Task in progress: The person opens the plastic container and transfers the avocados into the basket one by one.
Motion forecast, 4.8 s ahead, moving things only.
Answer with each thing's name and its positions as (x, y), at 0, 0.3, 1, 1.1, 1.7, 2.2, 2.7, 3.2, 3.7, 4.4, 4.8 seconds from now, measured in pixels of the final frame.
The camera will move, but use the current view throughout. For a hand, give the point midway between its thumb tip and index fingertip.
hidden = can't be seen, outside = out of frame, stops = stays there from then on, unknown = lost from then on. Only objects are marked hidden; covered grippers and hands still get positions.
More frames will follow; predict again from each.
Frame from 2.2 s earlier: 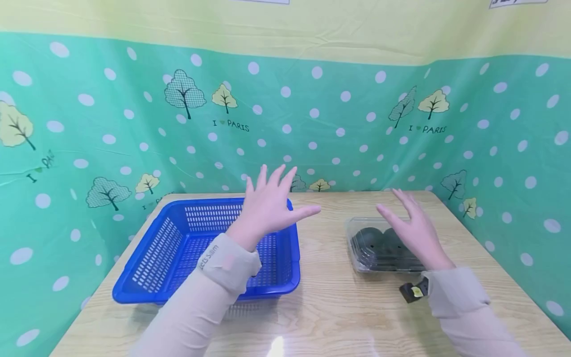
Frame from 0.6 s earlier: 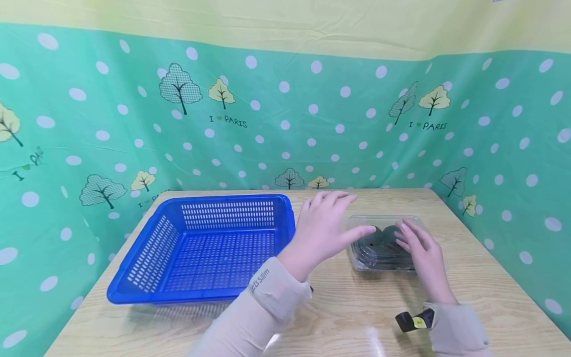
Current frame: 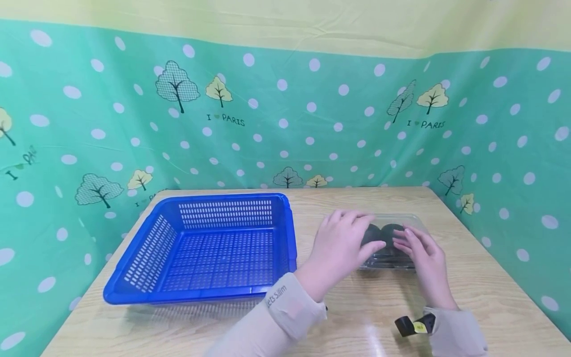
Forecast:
left hand: (379, 230) (381, 241) (363, 263) (362, 264) (360, 266) (361, 265) (360, 265) (362, 267) (360, 266) stops
right hand: (404, 229) (405, 234) (408, 249) (410, 251) (413, 270) (413, 272) (410, 269) (412, 270) (412, 273) stops

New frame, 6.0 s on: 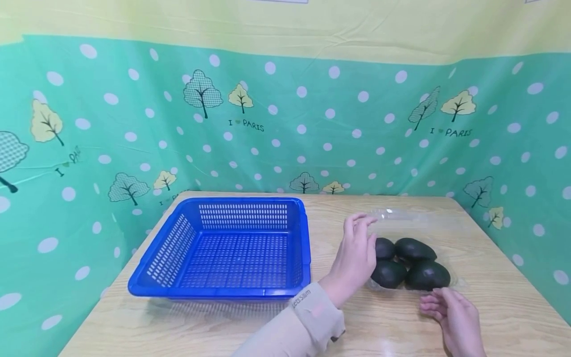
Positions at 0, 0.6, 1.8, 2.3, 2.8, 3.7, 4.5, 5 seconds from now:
clear plastic clamshell container: (410, 253) (409, 253) (401, 252) stops
left hand: (375, 228) (381, 240) (381, 251) (388, 277) (385, 285) (385, 282) (388, 278) (389, 268)
right hand: (433, 292) (433, 293) (429, 292) (432, 297) (464, 293) (449, 256) (441, 259) (442, 259)

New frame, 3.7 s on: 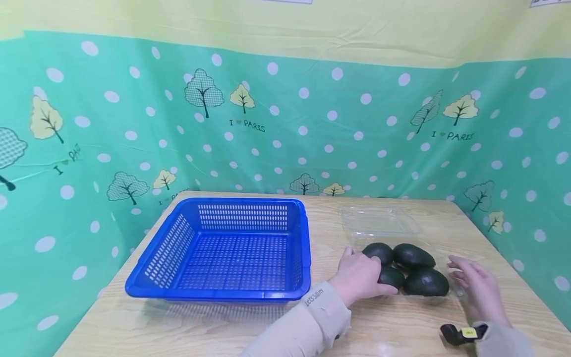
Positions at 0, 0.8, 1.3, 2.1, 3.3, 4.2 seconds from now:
dark green avocado: (385, 278) (390, 276) (389, 269) (403, 266) (398, 249) (373, 238)
left hand: (386, 285) (389, 282) (390, 272) (402, 270) (399, 249) (374, 236)

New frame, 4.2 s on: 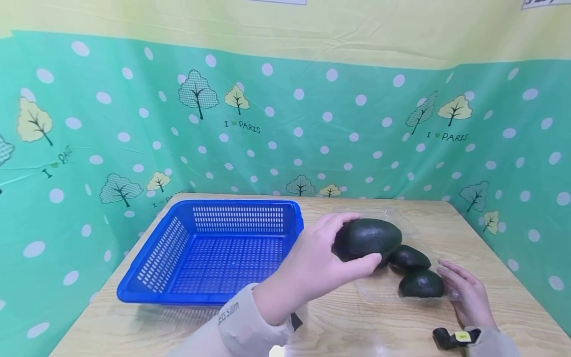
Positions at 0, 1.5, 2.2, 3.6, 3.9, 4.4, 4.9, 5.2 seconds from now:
dark green avocado: (368, 240) (308, 223) (286, 217) (277, 217) (274, 224) (272, 227) (270, 232) (270, 233)
left hand: (369, 238) (308, 220) (285, 212) (272, 214) (271, 219) (270, 224) (268, 230) (267, 230)

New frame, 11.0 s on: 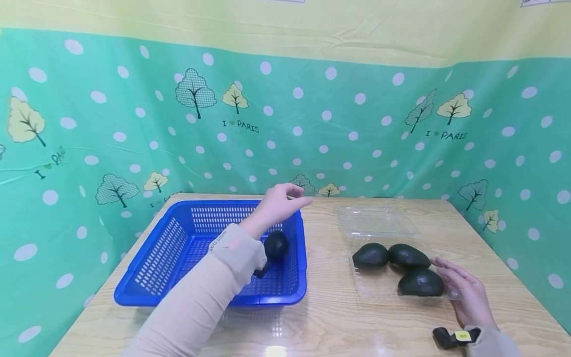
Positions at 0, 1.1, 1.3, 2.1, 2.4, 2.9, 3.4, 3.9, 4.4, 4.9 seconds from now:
left hand: (305, 196) (340, 194) (350, 196) (369, 212) (374, 217) (380, 225) (386, 230) (388, 241) (385, 251) (380, 252)

